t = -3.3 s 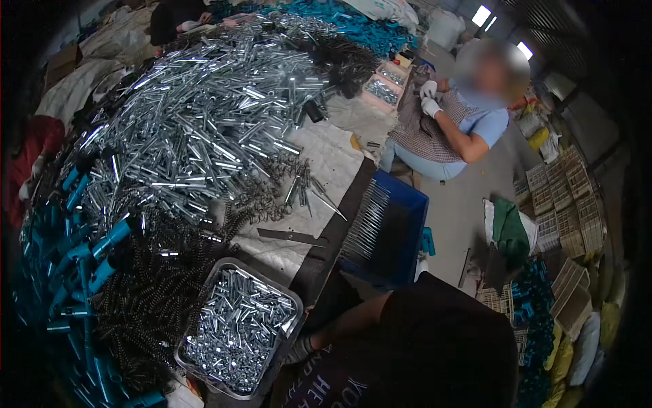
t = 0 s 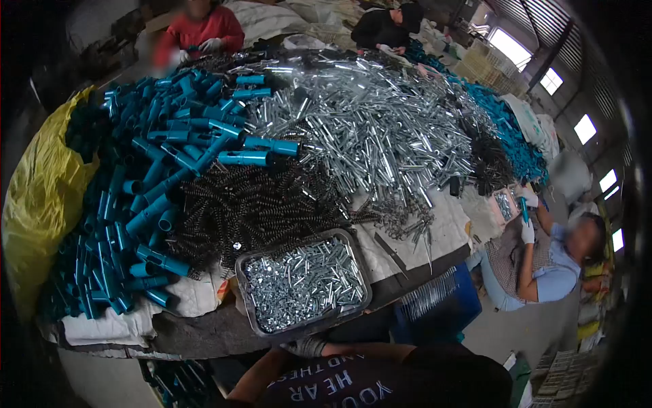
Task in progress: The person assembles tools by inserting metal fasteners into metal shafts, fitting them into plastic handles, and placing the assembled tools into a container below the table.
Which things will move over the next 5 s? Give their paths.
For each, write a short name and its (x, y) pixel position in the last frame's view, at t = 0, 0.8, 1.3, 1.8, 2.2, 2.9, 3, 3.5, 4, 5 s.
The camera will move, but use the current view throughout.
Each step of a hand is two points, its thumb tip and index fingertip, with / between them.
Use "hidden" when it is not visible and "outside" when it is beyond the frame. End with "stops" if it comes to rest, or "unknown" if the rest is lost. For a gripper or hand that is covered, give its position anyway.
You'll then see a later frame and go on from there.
right hand: (280, 344)/(280, 331) (312, 348)/(298, 344) (284, 337)/(270, 337) (277, 376)/(283, 372) (309, 378)/(306, 366) (378, 280)/(371, 266) (383, 267)/(376, 254) (342, 236)/(336, 222) (356, 161)/(358, 150) (346, 177)/(349, 163)

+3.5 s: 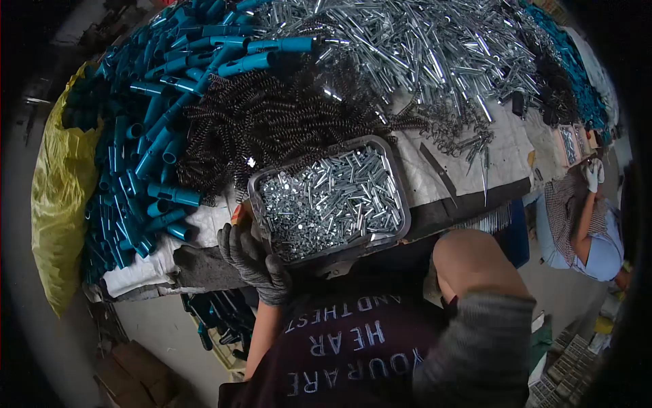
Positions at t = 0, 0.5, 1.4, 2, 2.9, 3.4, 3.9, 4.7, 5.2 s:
steel tube sleeve: hidden hidden hidden hidden (324, 255) (301, 249) (315, 246) (247, 228) (258, 232)
left hand: (272, 256)/(231, 228) (273, 256)/(237, 224) (268, 254)/(236, 225) (264, 243)/(237, 220) (337, 261)/(328, 234) (299, 258)/(304, 227) (300, 271)/(311, 241) (251, 241)/(248, 223) (256, 248)/(250, 232)
right hand: (359, 148)/(355, 128) (394, 55)/(396, 44) (380, 72)/(384, 57) (439, 49)/(454, 50) (416, 196)/(375, 208) (303, 275)/(292, 231) (317, 267)/(323, 254) (460, 122)/(461, 113) (403, 188)/(402, 157)

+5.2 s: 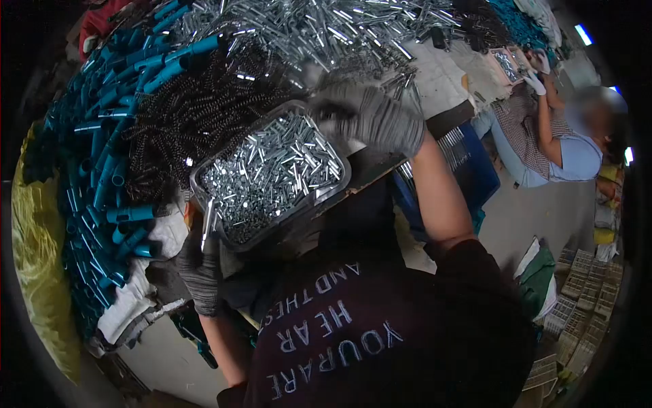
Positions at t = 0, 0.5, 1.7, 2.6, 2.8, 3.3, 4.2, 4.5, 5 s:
steel tube sleeve: (208, 222) (230, 239) (185, 242) (185, 243) (234, 225) (234, 235) (224, 233) (228, 241) (227, 240)
coiled metal spring: (324, 110) (255, 217) (173, 220) (171, 223) (227, 199) (235, 205) (231, 211) (238, 217) (235, 215)
pointed steel shaft: hidden hidden hidden (424, 196) (385, 183) (261, 182) (280, 151) (270, 157) (244, 189)
left hand: (209, 237)/(202, 225) (246, 248)/(233, 224) (186, 243)/(185, 232) (185, 248)/(179, 233) (254, 230)/(253, 215) (256, 226)/(238, 211) (225, 242)/(228, 233) (231, 240)/(228, 229) (232, 240)/(227, 227)
right hand: (322, 131)/(316, 106) (313, 211)/(296, 188) (417, 175)/(421, 171) (421, 188)/(416, 180) (391, 176)/(376, 181) (263, 190)/(258, 190) (289, 143)/(285, 135) (286, 140)/(282, 132) (249, 179)/(247, 172)

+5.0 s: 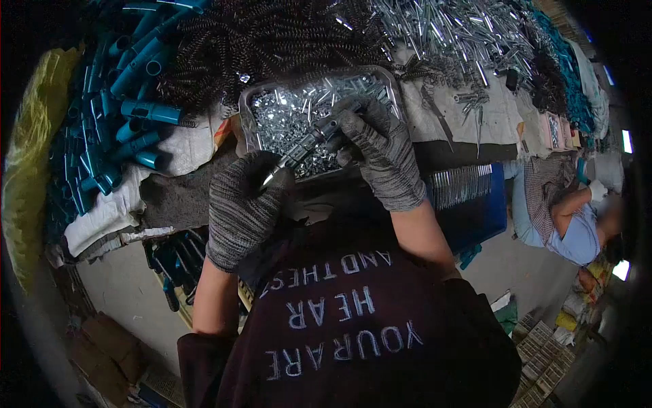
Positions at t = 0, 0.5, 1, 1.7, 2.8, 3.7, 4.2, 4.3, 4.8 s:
steel tube sleeve: (275, 174) (281, 171) (281, 167) (270, 173) (212, 181) (214, 170) stops
coiled metal spring: (302, 149) (300, 153) (297, 151) (293, 145) hidden (224, 144) stops
pointed steel shaft: (328, 124) (326, 126) (318, 125) (305, 132) hidden (229, 134) stops
teal plastic handle: (152, 112) (152, 112) (152, 112) (152, 112) (132, 109) (384, 130) stops
left hand: (283, 176)/(278, 160) (269, 182)/(275, 171) (273, 175)/(276, 179) (283, 171)/(275, 162) (217, 172)/(218, 169) stops
right hand: (345, 117)/(336, 109) (328, 123)/(326, 107) (320, 137)/(318, 111) (329, 116)/(309, 114) (144, 120)/(138, 90) (402, 115)/(389, 80) (405, 114)/(389, 82) (405, 115)/(387, 82) (405, 115)/(394, 74)

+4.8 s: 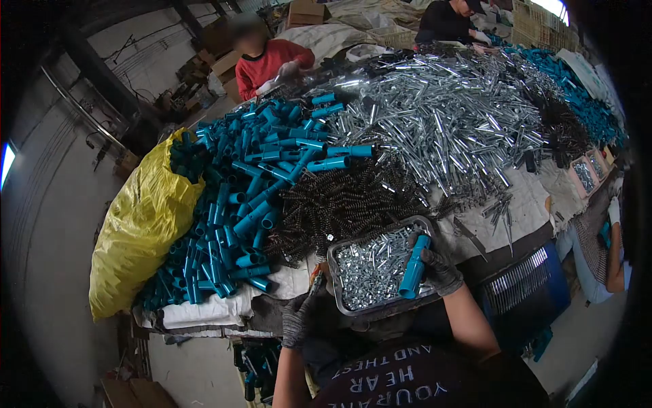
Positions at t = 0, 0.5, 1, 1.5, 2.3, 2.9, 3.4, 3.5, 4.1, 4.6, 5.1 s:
steel tube sleeve: (311, 296) (312, 296) (327, 306) (360, 311) hidden hidden hidden hidden (411, 290) (414, 306) (416, 303)
coiled metal spring: (318, 279) (318, 280) (338, 293) hidden hidden hidden hidden hidden hidden hidden hidden
pointed steel shaft: (321, 273) (321, 274) (344, 286) hidden hidden hidden hidden hidden hidden hidden hidden
teal plastic handle: (416, 266) (415, 267) (407, 262) (394, 288) (350, 274) (364, 275) (372, 270) (379, 269) (419, 243) (398, 260) (403, 257)
left hand: (311, 298)/(315, 297) (312, 299)/(314, 299) (329, 305)/(332, 309) (362, 302)/(360, 295) (351, 288)/(346, 280) (364, 289)/(357, 278) (372, 286)/(362, 269) (378, 286)/(369, 266) (380, 275)/(379, 262) (373, 261)/(369, 259) (375, 275)/(375, 267)
right hand: (423, 252)/(418, 223) (420, 254)/(418, 223) (416, 248)/(416, 245) (405, 272)/(404, 269) (390, 266)/(389, 252) (377, 278)/(382, 273) (377, 272)/(388, 259) (382, 268)/(380, 264) (430, 238)/(412, 237) (408, 257)/(395, 266) (413, 255)/(402, 261)

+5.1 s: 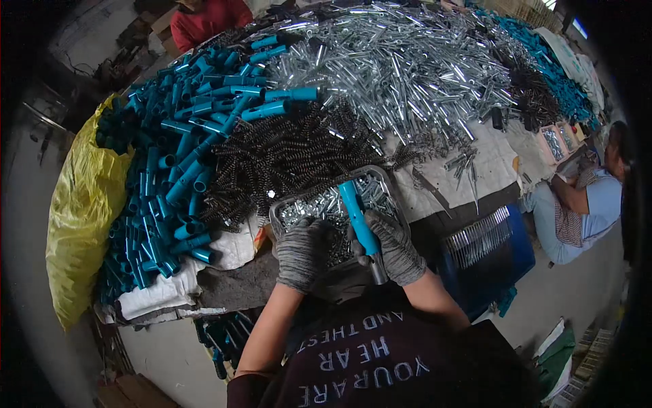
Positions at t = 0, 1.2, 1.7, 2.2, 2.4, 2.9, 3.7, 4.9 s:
steel tube sleeve: (378, 270) hidden (383, 274) (378, 282) (380, 285) (392, 271) (467, 180) (394, 287)
teal plastic handle: (359, 217) (348, 228) (360, 224) (358, 219) (362, 219) (383, 207) (483, 144) (364, 249)
black plastic cap: (498, 119) (498, 119) (498, 119) (498, 119) (498, 119) (498, 119) (498, 119) (313, 240)
left hand: (326, 236)/(325, 226) (347, 226)/(339, 221) (322, 223)/(322, 214) (349, 222)/(334, 207) (357, 223)/(347, 208) (366, 215)/(349, 207) (386, 223)/(379, 222) (311, 251)/(296, 224)
right hand: (371, 215)/(357, 221) (352, 228)/(346, 206) (367, 218)/(351, 221) (376, 212)/(345, 225) (387, 213)/(338, 213) (405, 199)/(367, 204) (489, 142)/(475, 142) (374, 247)/(357, 254)

